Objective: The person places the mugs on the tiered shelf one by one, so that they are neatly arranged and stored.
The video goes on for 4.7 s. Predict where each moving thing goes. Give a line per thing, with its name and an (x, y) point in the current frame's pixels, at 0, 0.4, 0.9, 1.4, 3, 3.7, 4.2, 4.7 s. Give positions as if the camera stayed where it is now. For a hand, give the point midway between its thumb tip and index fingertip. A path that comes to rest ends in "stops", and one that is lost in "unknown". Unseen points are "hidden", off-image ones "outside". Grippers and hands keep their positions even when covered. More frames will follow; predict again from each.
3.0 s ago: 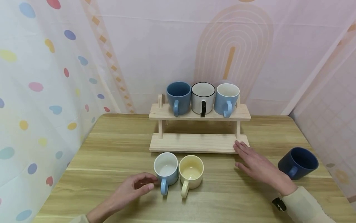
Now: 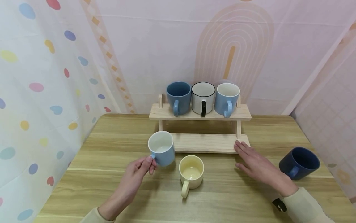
light blue mug with white interior: (161, 149) (164, 143) (167, 136) (168, 134) stops
left hand: (147, 161) (150, 155) (156, 147) (158, 143) (165, 144) (154, 145) (150, 151) (155, 164)

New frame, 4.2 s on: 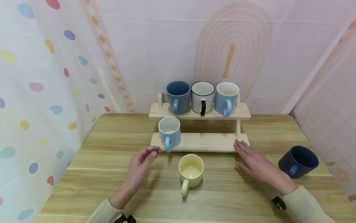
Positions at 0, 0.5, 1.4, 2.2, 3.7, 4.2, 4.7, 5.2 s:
pale yellow mug: (191, 171) (191, 171) (191, 171) (191, 171) (192, 170) (195, 159) (198, 151) (198, 142)
left hand: (150, 150) (155, 163) (168, 178) (179, 185) (173, 180) (178, 171) (183, 163) (186, 155)

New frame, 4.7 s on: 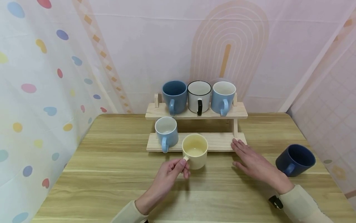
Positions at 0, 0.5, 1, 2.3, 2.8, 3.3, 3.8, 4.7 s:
pale yellow mug: (195, 151) (195, 143) (195, 136) (193, 131) stops
left hand: (180, 164) (183, 155) (186, 148) (190, 142) (190, 142) (185, 146) (176, 153) (146, 146)

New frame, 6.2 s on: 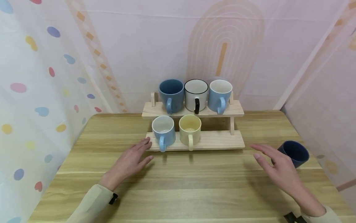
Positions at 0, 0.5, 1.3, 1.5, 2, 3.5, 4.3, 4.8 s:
dark navy mug: (293, 154) (293, 154) (293, 154) (293, 154) (291, 156) (288, 151) (274, 144) (258, 140)
right hand: (243, 149) (268, 156) (283, 167) (280, 168) (274, 163) (277, 164) (266, 158) (253, 155)

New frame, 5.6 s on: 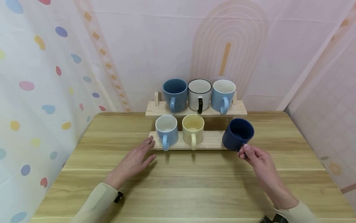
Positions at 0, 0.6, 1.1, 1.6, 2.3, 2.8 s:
dark navy mug: (238, 134) (226, 132) (220, 131) (219, 130) (218, 129) hidden
right hand: (233, 149) (220, 145) (212, 142) (210, 139) (210, 138) unknown

